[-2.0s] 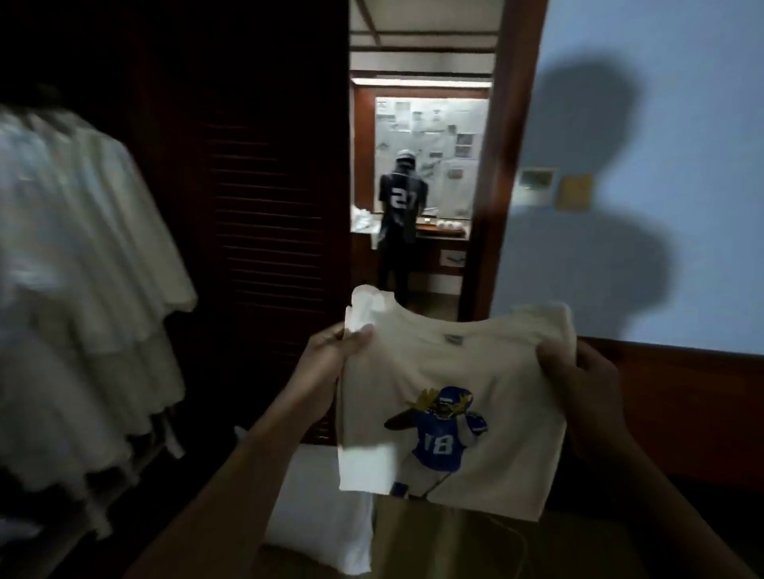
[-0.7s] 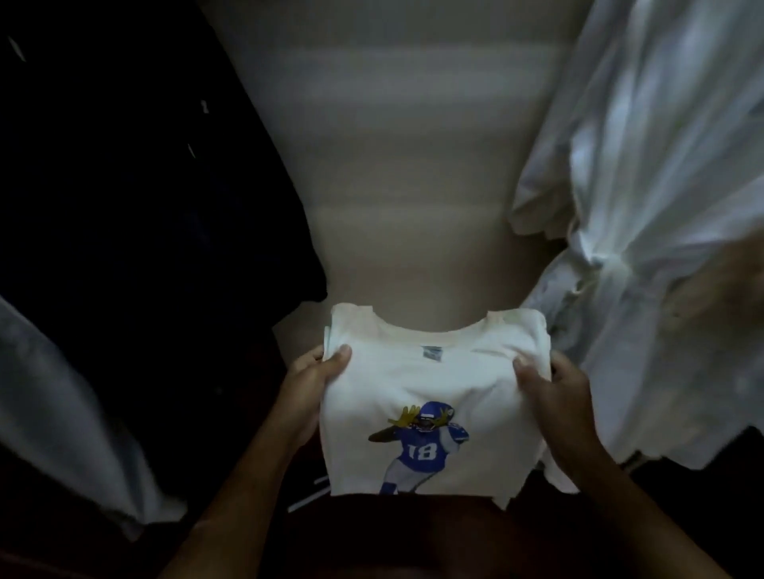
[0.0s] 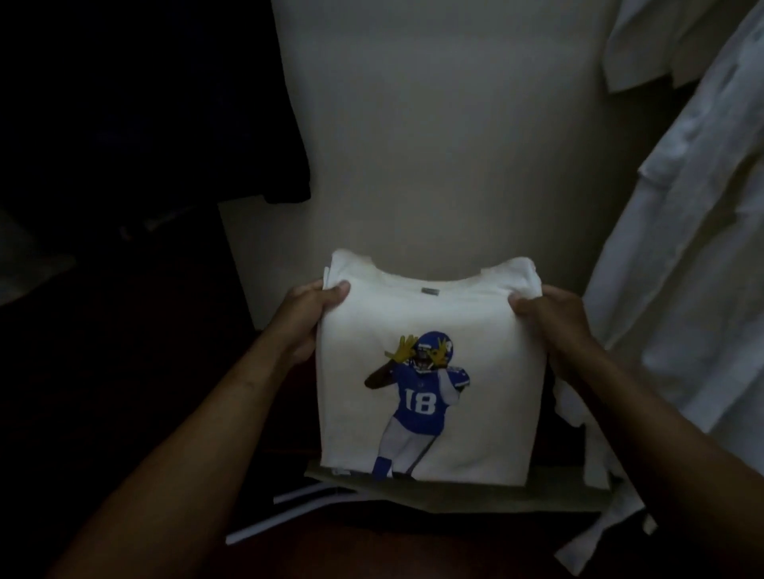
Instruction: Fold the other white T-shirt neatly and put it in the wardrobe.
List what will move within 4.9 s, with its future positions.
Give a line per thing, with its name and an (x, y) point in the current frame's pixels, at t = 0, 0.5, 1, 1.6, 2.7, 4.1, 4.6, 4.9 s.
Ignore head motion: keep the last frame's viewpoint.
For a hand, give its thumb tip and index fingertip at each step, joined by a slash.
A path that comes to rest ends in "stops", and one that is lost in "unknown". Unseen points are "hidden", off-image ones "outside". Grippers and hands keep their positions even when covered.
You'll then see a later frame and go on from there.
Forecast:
white T-shirt with football player print: (427, 377) (418, 377) (417, 384) (425, 398) (434, 392) stops
left hand: (348, 290)/(352, 286) (359, 314)/(358, 315) (362, 356)/(358, 365) (355, 391)/(353, 398) (390, 348)/(386, 333) (516, 236)/(489, 203) unknown
right hand: (514, 295)/(510, 292) (473, 306)/(480, 304) (467, 361)/(475, 372) (490, 391)/(499, 400) (441, 349)/(448, 340) (634, 264)/(625, 259) unknown

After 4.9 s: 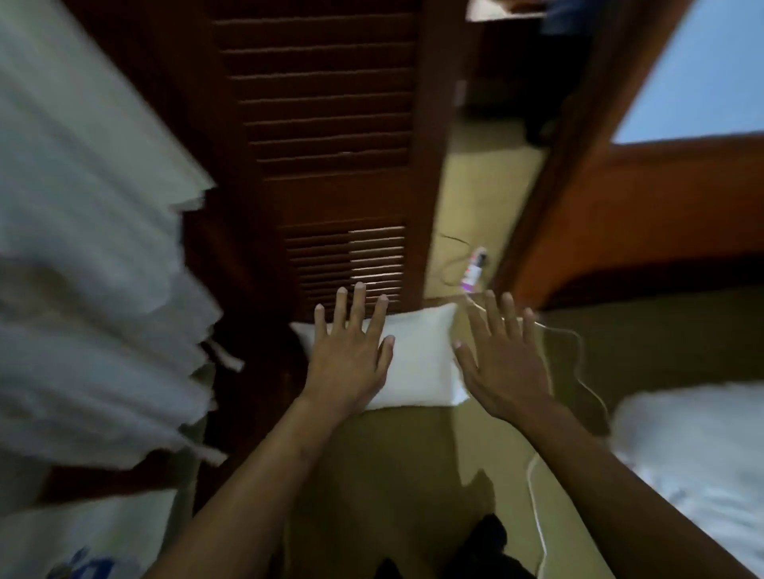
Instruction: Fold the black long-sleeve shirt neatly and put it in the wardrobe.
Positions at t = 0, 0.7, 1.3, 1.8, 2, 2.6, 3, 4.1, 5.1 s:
left hand: (392, 335)/(380, 296) outside unknown
right hand: (459, 339)/(471, 310) outside unknown

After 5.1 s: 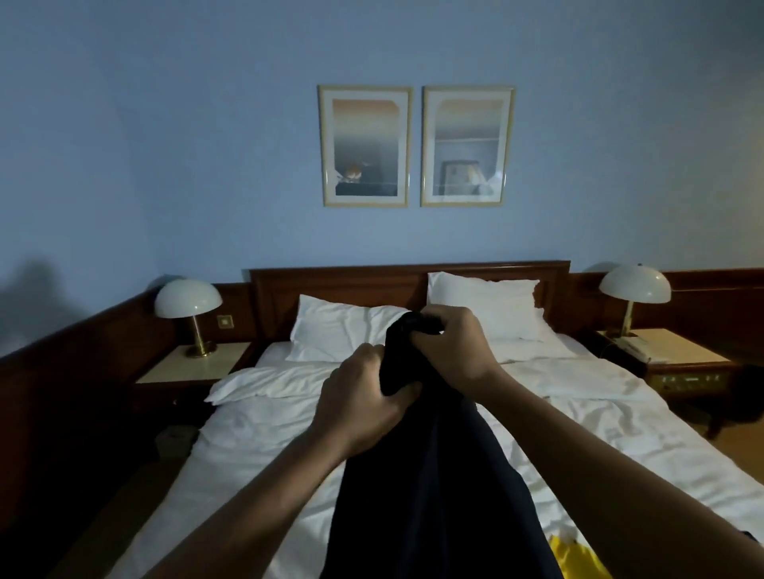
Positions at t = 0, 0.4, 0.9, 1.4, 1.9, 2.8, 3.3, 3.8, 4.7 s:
black long-sleeve shirt: (430, 478) (427, 457) (410, 409) (364, 430) (349, 572) outside outside outside outside
left hand: (419, 381)/(392, 379) (377, 314)/(395, 320) (351, 253)/(363, 258) (257, 292)/(264, 291) (213, 376)/(211, 386) (230, 467)/(218, 484) (273, 469)/(263, 482) (286, 511)/(274, 520) (413, 558)/(414, 541)
right hand: (415, 334)/(415, 341) (421, 373)/(430, 358) (471, 390)/(490, 382) (482, 314)/(469, 313) (496, 392)/(491, 395) (419, 457)/(429, 464) (406, 458)/(414, 465) (398, 497)/(403, 505) outside

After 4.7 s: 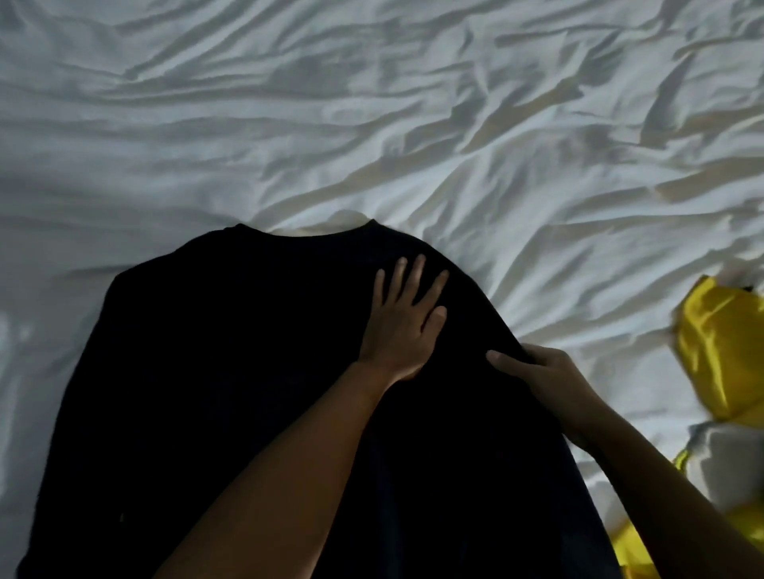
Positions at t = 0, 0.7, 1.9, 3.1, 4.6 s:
black long-sleeve shirt: (298, 442) (316, 524) outside outside (160, 560)
left hand: (440, 307)/(440, 272) (451, 311)/(439, 268) (634, 463)/(625, 451) (648, 573)/(645, 520) (53, 399)/(95, 397)
right hand: (490, 359)/(486, 360) (570, 550)/(594, 574) outside outside (155, 385)/(165, 339)

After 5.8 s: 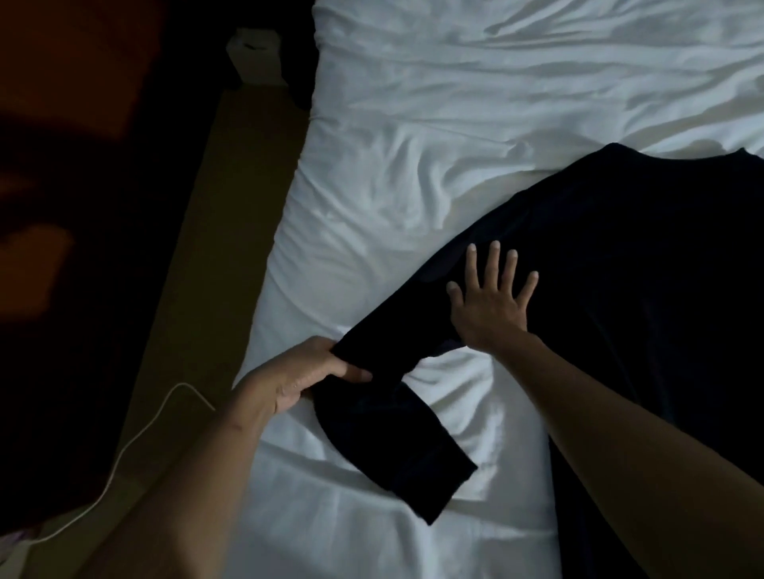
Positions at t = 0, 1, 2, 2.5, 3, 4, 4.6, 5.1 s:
black long-sleeve shirt: (674, 376) (633, 393) (637, 362) (706, 390) (702, 388) (720, 418) (721, 428) (735, 438)
left hand: (371, 376)/(370, 368) (254, 362)/(239, 390) (359, 292)/(353, 298) (418, 261)/(406, 255) (512, 345)/(515, 369) (544, 569)/(515, 573) outside outside
right hand: (455, 282)/(477, 248) (427, 340)/(449, 304) (424, 341)/(445, 305) (514, 326)/(518, 297) (685, 447)/(679, 394) outside/(737, 564) outside outside

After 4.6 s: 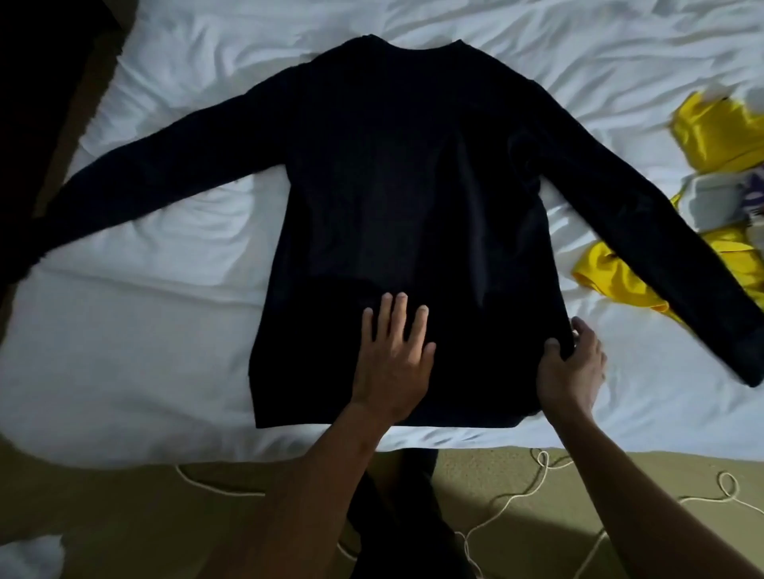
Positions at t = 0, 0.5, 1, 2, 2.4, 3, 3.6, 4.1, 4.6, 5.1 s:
black long-sleeve shirt: (412, 221) (413, 222) (416, 227) (416, 227) (406, 220) (409, 213) (387, 216) (387, 226) (390, 224) (381, 225)
left hand: (429, 343)/(416, 311) (448, 355)/(434, 312) (446, 359)/(434, 315) (527, 189)/(519, 195) (548, 196)/(521, 175) (537, 164)/(523, 167) (436, 161)/(442, 161) (422, 186)/(426, 176) (427, 179)/(422, 176) (440, 277)/(430, 292)
right hand: (556, 342)/(571, 322) (555, 338)/(550, 351) (499, 335)/(519, 299) (578, 176)/(577, 173) (542, 101)/(552, 107) (534, 79)/(537, 95) (457, 60)/(454, 63) (436, 218)/(442, 207) (476, 316)/(489, 276) (458, 322)/(451, 319)

